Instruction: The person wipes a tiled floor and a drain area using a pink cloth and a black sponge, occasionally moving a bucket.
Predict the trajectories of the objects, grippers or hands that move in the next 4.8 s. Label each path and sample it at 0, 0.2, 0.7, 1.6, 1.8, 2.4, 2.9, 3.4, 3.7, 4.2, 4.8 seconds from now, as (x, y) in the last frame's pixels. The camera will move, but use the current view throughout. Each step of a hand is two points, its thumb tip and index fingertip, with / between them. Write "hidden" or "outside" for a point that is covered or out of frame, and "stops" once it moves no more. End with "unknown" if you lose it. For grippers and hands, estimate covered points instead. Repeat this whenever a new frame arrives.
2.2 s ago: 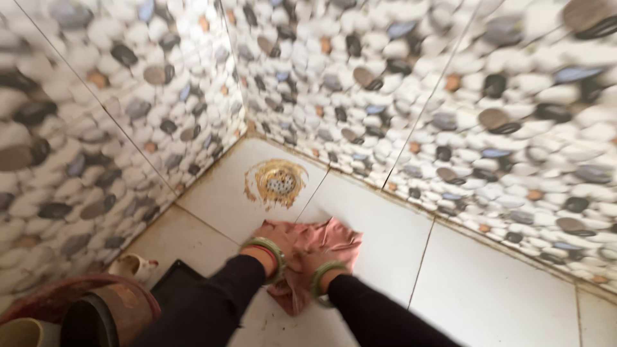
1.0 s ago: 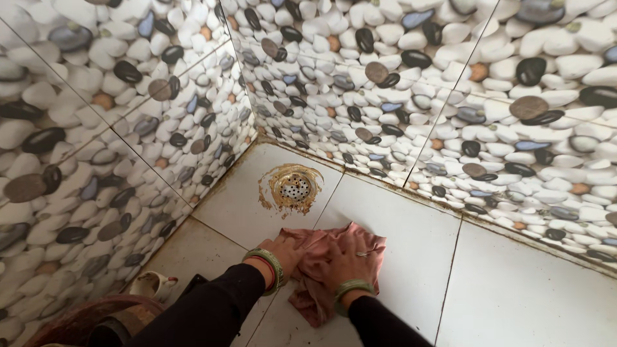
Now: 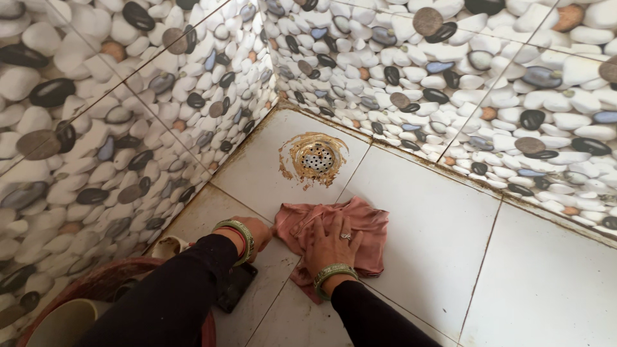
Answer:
pink cloth: (333, 241) (334, 239) (327, 229) (327, 229) (327, 229) (327, 229) (327, 229) (327, 229) (328, 227) (328, 234) (322, 224)
flat black square sponge: (233, 284) (233, 284) (235, 282) (244, 239) (228, 236) (143, 250) (90, 306) (122, 315) (115, 314) (103, 311) (103, 311)
left hand: (243, 258)/(252, 248) (238, 257)/(240, 252) (247, 245)/(245, 243) (246, 199)/(249, 197) (236, 196)/(244, 194) (167, 201)/(170, 195) (101, 250)/(107, 239) (151, 238)/(158, 233) (210, 232)/(217, 229) (307, 245)/(328, 211) (320, 215)/(318, 192)
right hand: (310, 242)/(319, 216) (293, 254)/(297, 229) (277, 254)/(286, 235) (264, 222)/(273, 216) (254, 217)/(265, 212) (187, 227)/(202, 221) (120, 293)/(133, 269) (176, 265)/(177, 254) (267, 223)/(268, 219) (335, 238)/(341, 213) (334, 222)/(342, 212)

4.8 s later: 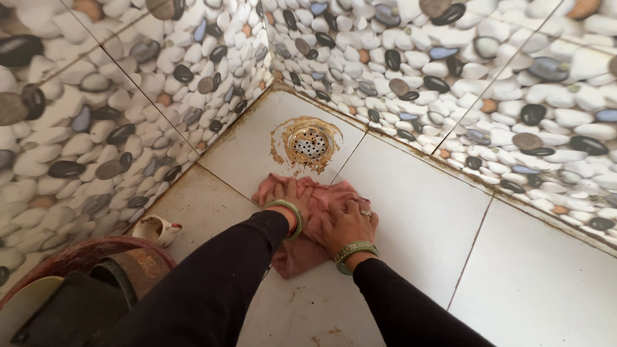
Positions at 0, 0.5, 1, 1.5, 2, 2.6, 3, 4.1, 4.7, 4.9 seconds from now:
pink cloth: (310, 220) (258, 192) (225, 209) (209, 233) (202, 248) (211, 240) (216, 224) (253, 233) (292, 267) (304, 270)
left hand: (309, 211)/(308, 187) (260, 179)/(259, 158) (213, 207)/(220, 176) (180, 255)/(191, 207) (165, 265)/(177, 230) (186, 255)/(185, 219) (207, 215)/(199, 190) (252, 224)/(237, 199) (294, 277)/(285, 234) (307, 283)/(301, 241)
right hand: (323, 221)/(332, 209) (271, 212)/(279, 181) (241, 235)/(240, 205) (228, 266)/(220, 236) (215, 292)/(209, 258) (212, 279)/(217, 248) (224, 251)/(224, 226) (271, 262)/(269, 233) (316, 308)/(313, 279) (331, 304)/(327, 290)

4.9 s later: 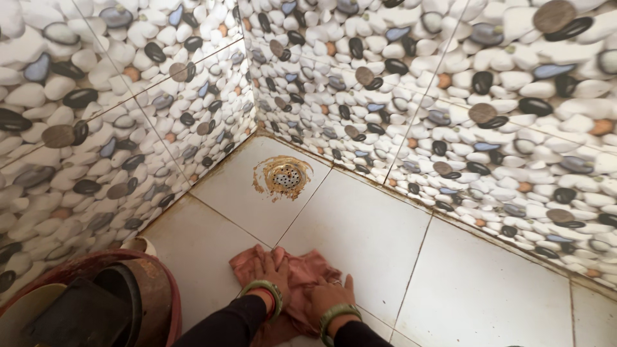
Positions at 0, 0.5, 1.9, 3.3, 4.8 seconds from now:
pink cloth: (287, 284) (303, 266) (316, 240) (306, 244) (333, 239)
left hand: (287, 290)/(283, 255) (313, 251)/(296, 225) (325, 228)/(314, 208) (317, 239)/(304, 222) (365, 234)/(359, 218)
right hand: (307, 304)/(305, 295) (320, 283)/(320, 258) (319, 262)/(331, 238) (318, 261)/(322, 245) (368, 243)/(371, 243)

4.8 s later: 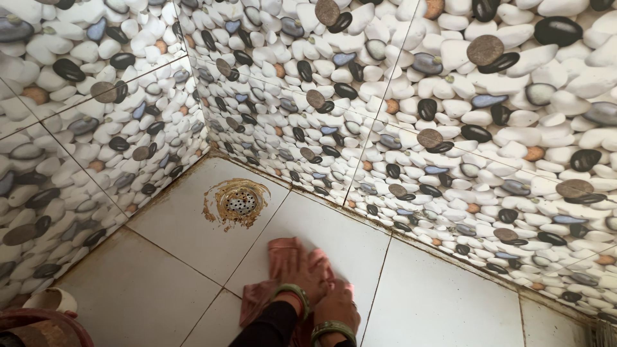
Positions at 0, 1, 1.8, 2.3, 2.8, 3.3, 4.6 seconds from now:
pink cloth: (292, 284) (245, 272) (289, 285) (289, 278) (293, 266) (282, 275) (358, 270)
left hand: (327, 278)/(321, 257) (270, 262)/(254, 245) (331, 278)/(308, 253) (335, 266)/(326, 262) (273, 221)/(284, 237) (260, 239)/(246, 236) (382, 289)/(385, 278)
right hand: (331, 287)/(335, 286) (330, 299)/(337, 295) (350, 278)/(326, 292) (362, 275)/(338, 281) (374, 281)/(351, 289) (342, 280)/(336, 297) (386, 284)/(388, 292)

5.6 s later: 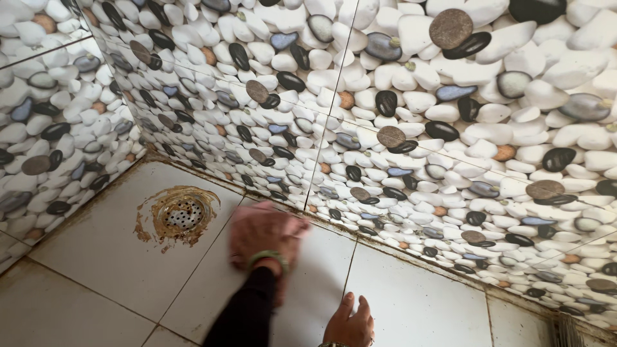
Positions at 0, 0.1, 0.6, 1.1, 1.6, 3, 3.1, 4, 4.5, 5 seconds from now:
pink cloth: (267, 239) (295, 241) (327, 269) (223, 272) (192, 313) (265, 280) (241, 283) (302, 339) (244, 271) (245, 274)
left hand: (298, 234)/(281, 216) (326, 244)/(303, 216) (346, 295)/(348, 269) (235, 289)/(243, 258) (220, 316)/(203, 285) (280, 312)/(286, 300) (266, 312)/(261, 309) (325, 310)/(316, 283) (245, 250)/(250, 237) (258, 253)/(244, 242)
right hand: (351, 295)/(362, 300) (354, 295)/(366, 300) (333, 288)/(342, 292) (260, 297)/(273, 293) (283, 277)/(289, 286) (322, 271)/(320, 286) (314, 273)/(312, 289) (315, 268)/(316, 282) (311, 251)/(309, 259) (338, 257)/(333, 265)

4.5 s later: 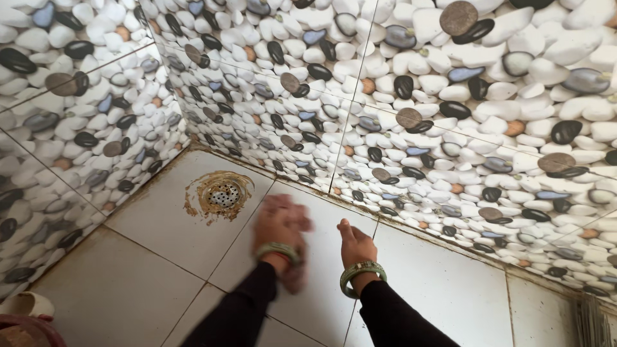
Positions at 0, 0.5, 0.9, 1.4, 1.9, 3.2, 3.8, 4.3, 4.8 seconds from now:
pink cloth: (284, 236) (284, 241) (348, 244) (323, 252) (267, 251) (284, 237) (320, 234) (337, 261) (252, 235)
left hand: (286, 217)/(290, 207) (296, 222)/(283, 214) (363, 248)/(362, 221) (332, 270)/(346, 259) (283, 247)/(276, 237) (296, 216)/(285, 216) (332, 234)/(326, 217) (352, 276)/(364, 261) (263, 246)/(261, 224)
right hand: (345, 220)/(342, 228) (370, 226)/(364, 236) (391, 230)/(381, 238) (376, 227)/(369, 237) (362, 228)/(354, 237) (384, 220)/(374, 229) (391, 235)/(382, 244) (376, 232)/(368, 241) (359, 232)/(353, 241)

